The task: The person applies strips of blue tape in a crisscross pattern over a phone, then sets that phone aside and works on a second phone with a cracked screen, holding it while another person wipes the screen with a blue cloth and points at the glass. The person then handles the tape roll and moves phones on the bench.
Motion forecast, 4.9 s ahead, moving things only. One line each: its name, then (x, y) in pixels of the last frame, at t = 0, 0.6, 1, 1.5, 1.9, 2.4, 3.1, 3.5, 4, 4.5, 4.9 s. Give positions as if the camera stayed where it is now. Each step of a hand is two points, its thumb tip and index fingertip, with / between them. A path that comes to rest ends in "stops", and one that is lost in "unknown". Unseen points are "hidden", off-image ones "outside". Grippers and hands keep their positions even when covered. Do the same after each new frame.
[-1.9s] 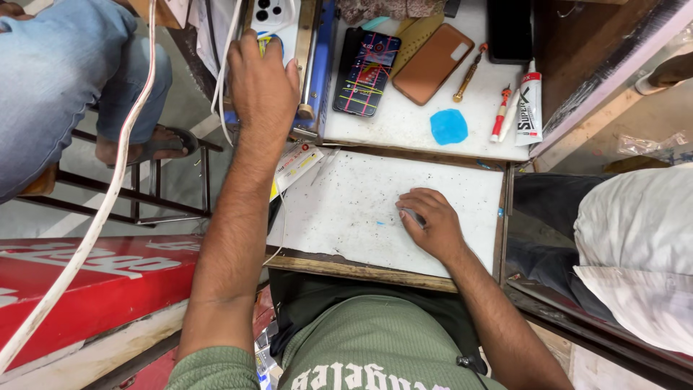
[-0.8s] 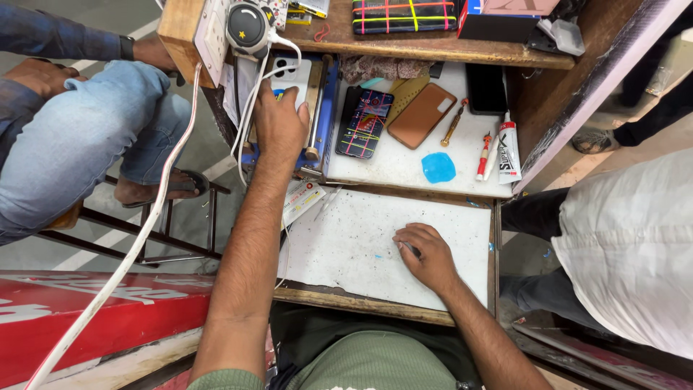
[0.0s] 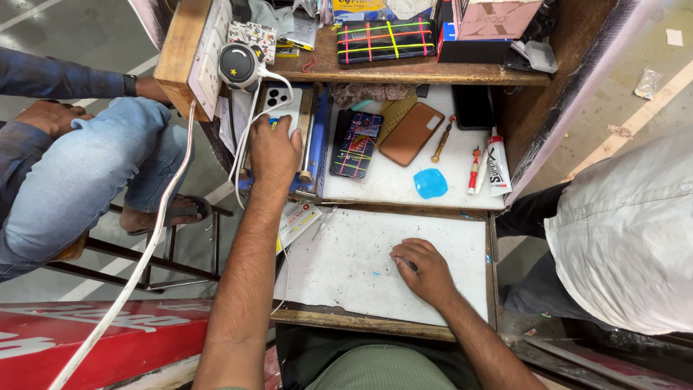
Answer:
white phone with cracked black screen: (280, 117) (275, 114) (277, 122) (276, 119) (269, 108) (278, 117) stops

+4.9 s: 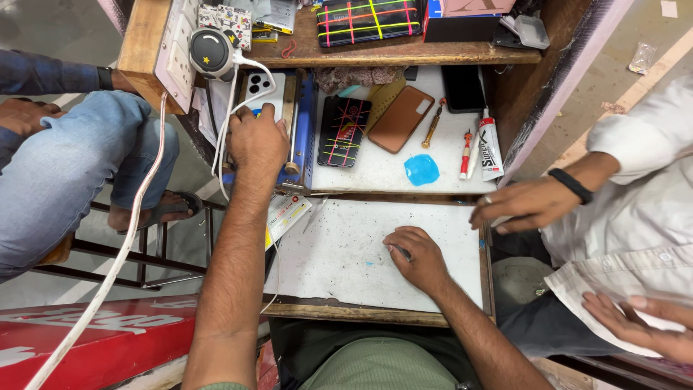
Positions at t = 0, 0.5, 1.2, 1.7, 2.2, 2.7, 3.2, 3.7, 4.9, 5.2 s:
white phone with cracked black screen: (263, 104) (287, 105) (396, 256) (390, 252) stops
small blue spool with yellow label: (258, 114) (282, 116) (357, 274) (364, 269) (322, 259) (298, 231) (298, 229) (287, 223) (290, 240) (295, 236)
white card packet with orange and yellow print: (281, 218) (273, 217) (266, 224) stops
left hand: (285, 124)/(268, 112) (293, 134)/(286, 110) (378, 270)/(379, 253) (381, 268)/(380, 255) (335, 259)/(334, 246) (302, 231)/(301, 213) (292, 228)/(297, 214) (282, 230)/(285, 212) (307, 236)/(295, 233) (309, 232)/(301, 230)
right hand: (388, 250)/(387, 243) (388, 248)/(386, 242) (431, 258)/(405, 236) (440, 259)/(433, 274) (508, 246)/(502, 266) (459, 275)/(469, 277) (454, 253)/(451, 262) (441, 257)/(444, 256) (401, 319)/(364, 302) (406, 313)/(365, 302)

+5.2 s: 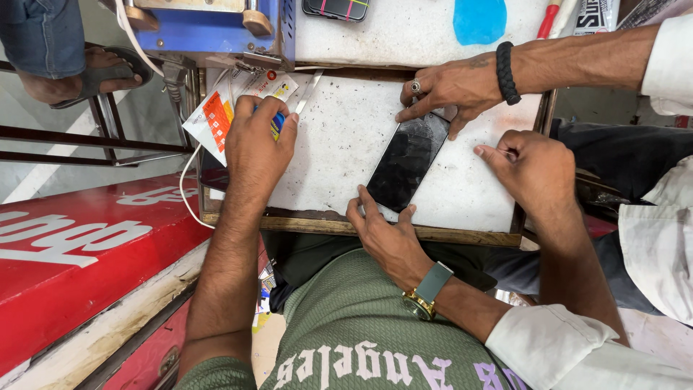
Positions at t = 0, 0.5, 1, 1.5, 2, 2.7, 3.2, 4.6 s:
small blue spool with yellow label: (277, 125) (258, 176) outside (67, 250) (56, 190) outside (252, 135) (282, 135)
white card packet with orange and yellow print: (236, 113) (236, 113) outside outside outside outside (223, 116) (223, 116)
left hand: (295, 119)/(284, 115) (289, 207)/(294, 184) (20, 265)/(12, 237) (108, 278)/(107, 252) (99, 224)/(102, 197) outside (271, 156)/(277, 137) (298, 147)/(300, 135)
right hand: (409, 211)/(364, 197) (379, 312)/(323, 283) outside outside outside outside/(205, 371) (361, 284)/(321, 257) (398, 221)/(364, 207)

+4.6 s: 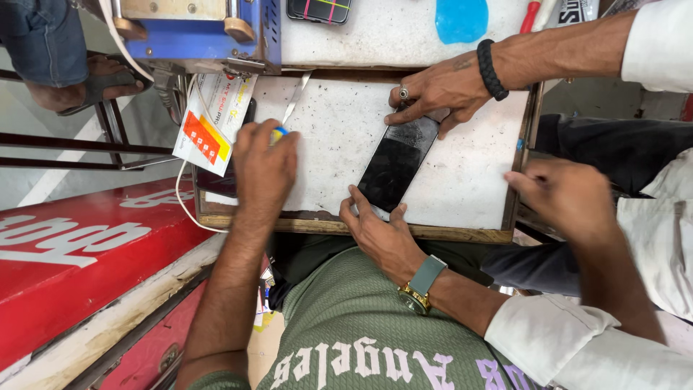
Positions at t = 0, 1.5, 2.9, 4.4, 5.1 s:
small blue spool with yellow label: (278, 135) (261, 174) (269, 228) (364, 191) (327, 195)
left hand: (295, 147)/(296, 135) (277, 187)/(279, 167) (281, 242)/(282, 218) (376, 189)/(370, 183) (347, 197)/(348, 185)
right hand: (396, 219)/(362, 205) (393, 217)/(369, 199) (402, 226)/(385, 210) (425, 183)/(428, 152) (447, 159)/(439, 174)

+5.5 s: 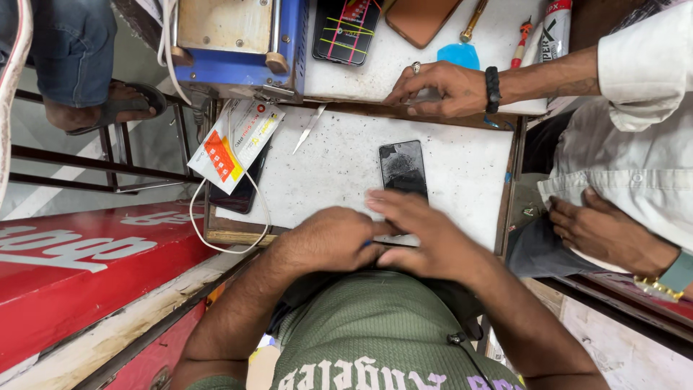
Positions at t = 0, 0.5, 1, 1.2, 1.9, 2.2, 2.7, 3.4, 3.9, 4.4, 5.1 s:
small blue spool with yellow label: (336, 206) (338, 200) hidden hidden hidden hidden (342, 157) (324, 151) (301, 151) (307, 156) (314, 140)
left hand: (375, 254)/(390, 236) (351, 205)/(361, 189) (356, 183)/(355, 162) (360, 188)/(358, 171) (367, 197)/(365, 179) (364, 189)/(363, 168) (348, 185)/(355, 155) (346, 173)/(336, 151) (309, 175)/(312, 146) (317, 175)/(318, 151) (325, 158)/(330, 139)
right hand: (392, 259)/(382, 208) (409, 143)/(394, 131) (408, 124)/(406, 111) (421, 141)/(433, 134) (415, 144)/(426, 133) (433, 149)/(449, 145) (446, 159)/(455, 158) (447, 177)/(457, 180) (443, 173)/(458, 181) (449, 180)/(465, 187) (447, 191)/(459, 200)

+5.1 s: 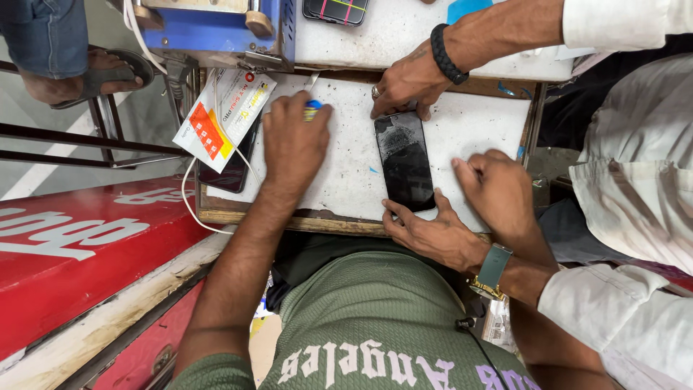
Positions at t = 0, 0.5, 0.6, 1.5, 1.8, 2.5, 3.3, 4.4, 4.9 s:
small blue spool with yellow label: (312, 109) (323, 100) (332, 90) (298, 134) (333, 132) (321, 169) (309, 108) (296, 136) (321, 167)
small thin metal tool: hidden hidden hidden hidden hidden hidden hidden (422, 108) (435, 82)
left hand: (324, 129)/(328, 108) (349, 112)/(337, 104) (359, 104)/(344, 96) (316, 128)/(299, 121) (348, 127)/(331, 122) (337, 158)/(322, 153) (326, 93)/(310, 92) (317, 126)/(301, 128) (340, 166)/(329, 162)
right hand: (454, 163)/(466, 172) (441, 191)/(405, 186) (441, 212)/(392, 203) (448, 213)/(392, 206) (449, 219)/(393, 206) (451, 216)/(394, 209) (441, 194)/(390, 202) (438, 188)/(397, 200) (445, 187)/(402, 198)

